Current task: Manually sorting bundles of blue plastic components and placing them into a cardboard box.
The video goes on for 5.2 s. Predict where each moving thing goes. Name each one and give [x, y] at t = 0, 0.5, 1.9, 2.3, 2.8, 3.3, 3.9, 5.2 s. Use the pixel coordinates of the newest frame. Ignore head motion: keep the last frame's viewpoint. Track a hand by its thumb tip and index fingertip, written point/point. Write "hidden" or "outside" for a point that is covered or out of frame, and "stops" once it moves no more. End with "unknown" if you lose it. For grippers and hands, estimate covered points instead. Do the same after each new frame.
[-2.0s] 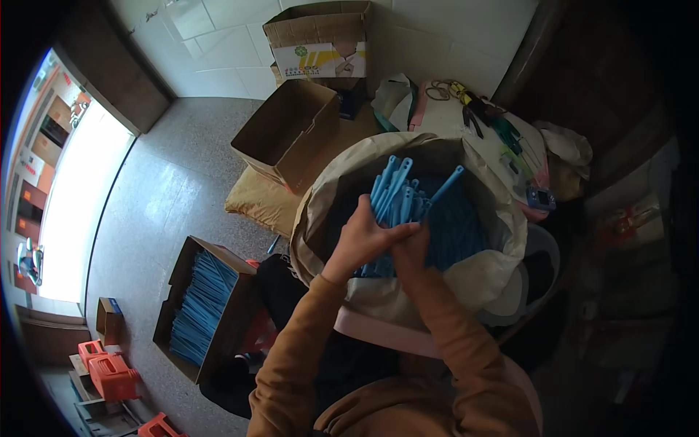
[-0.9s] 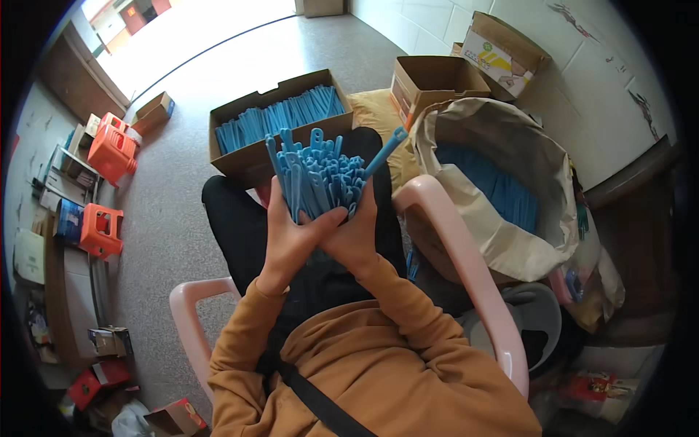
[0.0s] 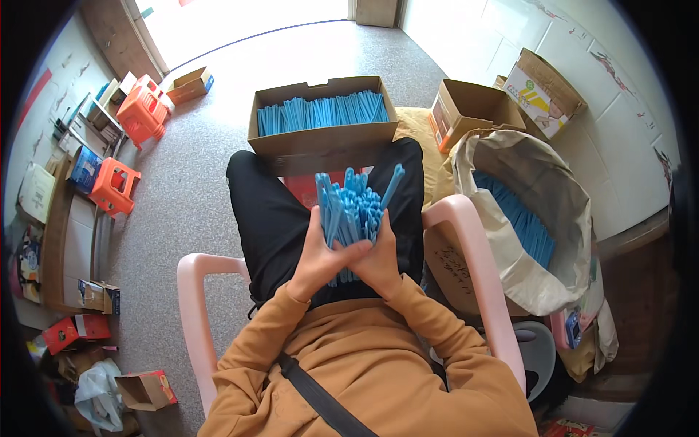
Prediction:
large bundle of blue plastic sticks: [349, 213] [341, 237] [347, 240] [376, 232] [394, 206] [395, 230] [364, 262] [365, 281]
left hand: [368, 242]/[343, 204] [351, 279]/[323, 217] [350, 252]/[338, 218] [381, 247]/[351, 195] [404, 200]/[382, 168] [408, 231]/[379, 198] [186, 315]/[201, 298] [222, 336]/[228, 293]
right hand: [330, 243]/[360, 208] [334, 284]/[369, 214] [349, 245]/[363, 217] [379, 230]/[368, 214] [397, 223]/[371, 213] [384, 273]/[373, 225] [398, 304]/[346, 235] [411, 318]/[347, 258]

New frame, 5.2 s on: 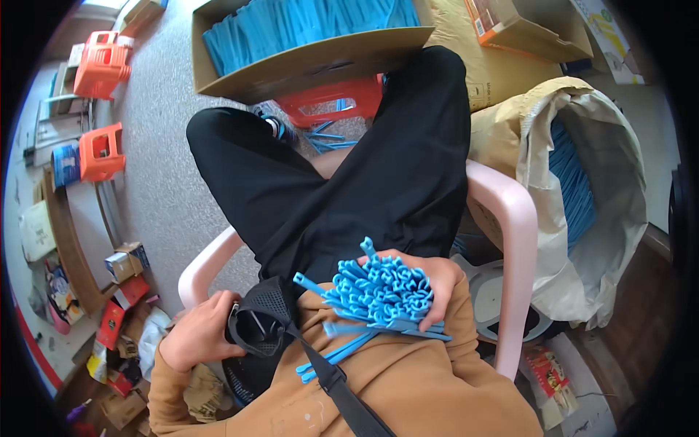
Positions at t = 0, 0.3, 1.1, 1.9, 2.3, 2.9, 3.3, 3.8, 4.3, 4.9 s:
large bundle of blue plastic sticks: [380, 293] [382, 304] [387, 296] [387, 295] [387, 288] [385, 290] [377, 295] [366, 292] [335, 273] [323, 339]
few blue plastic sticks: [336, 355] [336, 355] [320, 281] [283, 300] [386, 342] [319, 307] hidden hidden hidden hidden
left hand: [246, 352]/[236, 304] [299, 364]/[314, 327] [309, 302]/[319, 293] [296, 291]/[282, 268] [393, 346]/[415, 340] [337, 337]/[329, 328] [327, 308]/[319, 289] [372, 336]/[337, 271] [342, 324]/[290, 249] [332, 346]/[314, 298]
right hand: [425, 336]/[358, 264] [431, 340]/[359, 283] [415, 337]/[376, 267] [409, 338]/[385, 259] [409, 334]/[388, 252] [405, 333]/[384, 252] [392, 335]/[377, 250] [377, 327]/[373, 252] [326, 309]/[354, 233] [331, 372]/[329, 333]

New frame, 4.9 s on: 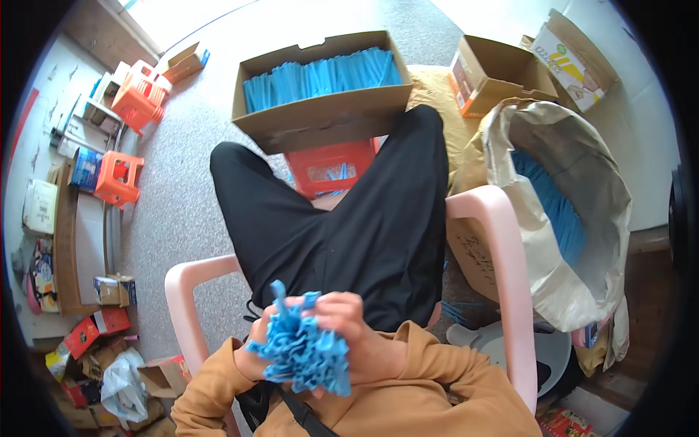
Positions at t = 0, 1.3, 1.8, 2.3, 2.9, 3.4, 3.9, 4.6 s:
large bundle of blue plastic sticks: [304, 347] [352, 240] [359, 224] [363, 241] [377, 242] [381, 238] [385, 227] [385, 234]
left hand: [313, 373]/[301, 304] [365, 285]/[347, 223] [372, 237]/[372, 206] [382, 235]/[355, 207] [386, 245]/[375, 205] [396, 242]/[376, 191] [397, 233]/[365, 173] [403, 229]/[364, 175]
right hand: [308, 388]/[312, 315] [342, 280]/[370, 200] [388, 209]/[393, 182] [385, 231]/[382, 222] [395, 245]/[404, 234] [402, 237]/[403, 228] [409, 222]/[406, 225] [405, 229]/[410, 215]

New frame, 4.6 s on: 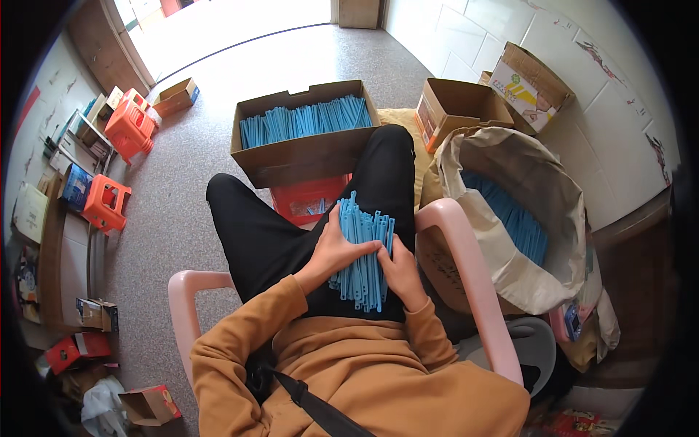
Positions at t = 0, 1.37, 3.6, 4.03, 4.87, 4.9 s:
left hand: [376, 245]/[341, 204] [373, 245]/[337, 206] [366, 242]/[343, 210] [364, 243]/[350, 212] [361, 244]/[359, 221] [361, 244]/[359, 222]
right hand: [378, 244]/[382, 234] [384, 248]/[388, 244] [370, 223]/[375, 217] [374, 230]/[377, 226] [380, 232]/[377, 214] [379, 233]/[375, 214]

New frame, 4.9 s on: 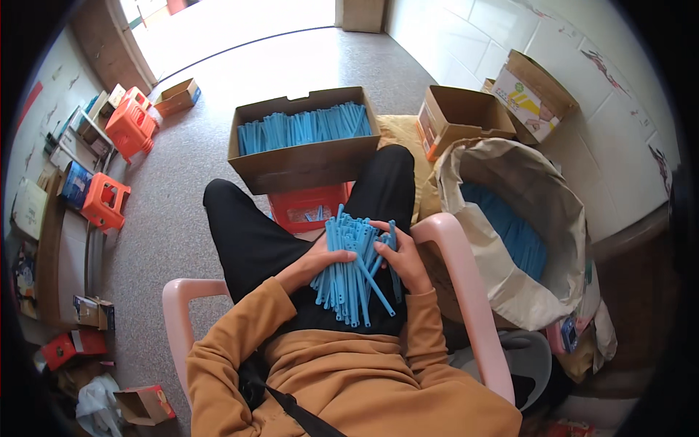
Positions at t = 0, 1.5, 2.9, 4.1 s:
left hand: [357, 255]/[355, 231] [347, 254]/[342, 234] [367, 252]/[346, 217] [363, 258]/[350, 223]
right hand: [375, 243]/[372, 224] [375, 243]/[372, 233] [372, 240]/[367, 237] [368, 246]/[364, 224]

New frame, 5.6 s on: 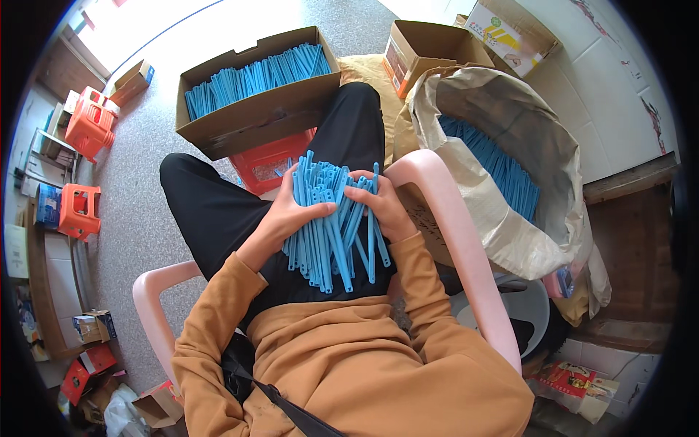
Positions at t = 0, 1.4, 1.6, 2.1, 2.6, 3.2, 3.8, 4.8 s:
small bundle of blue plastic sticks: hidden [363, 228] [364, 221] [394, 167] [404, 180] [402, 247] [409, 235] [357, 87]
left hand: [336, 207]/[306, 168] [348, 208]/[316, 155] [344, 206]/[314, 153] [353, 209]/[323, 149] [364, 220]/[332, 153] [344, 210]/[317, 150] [340, 205]/[313, 149] [351, 208]/[320, 152]
right hand: [347, 192]/[345, 182] [369, 192]/[368, 185] [378, 174]/[379, 165] [442, 67]/[442, 51] [415, 123]/[437, 114] [404, 229]/[436, 199] [405, 216]/[412, 163] [319, 96]/[329, 61]

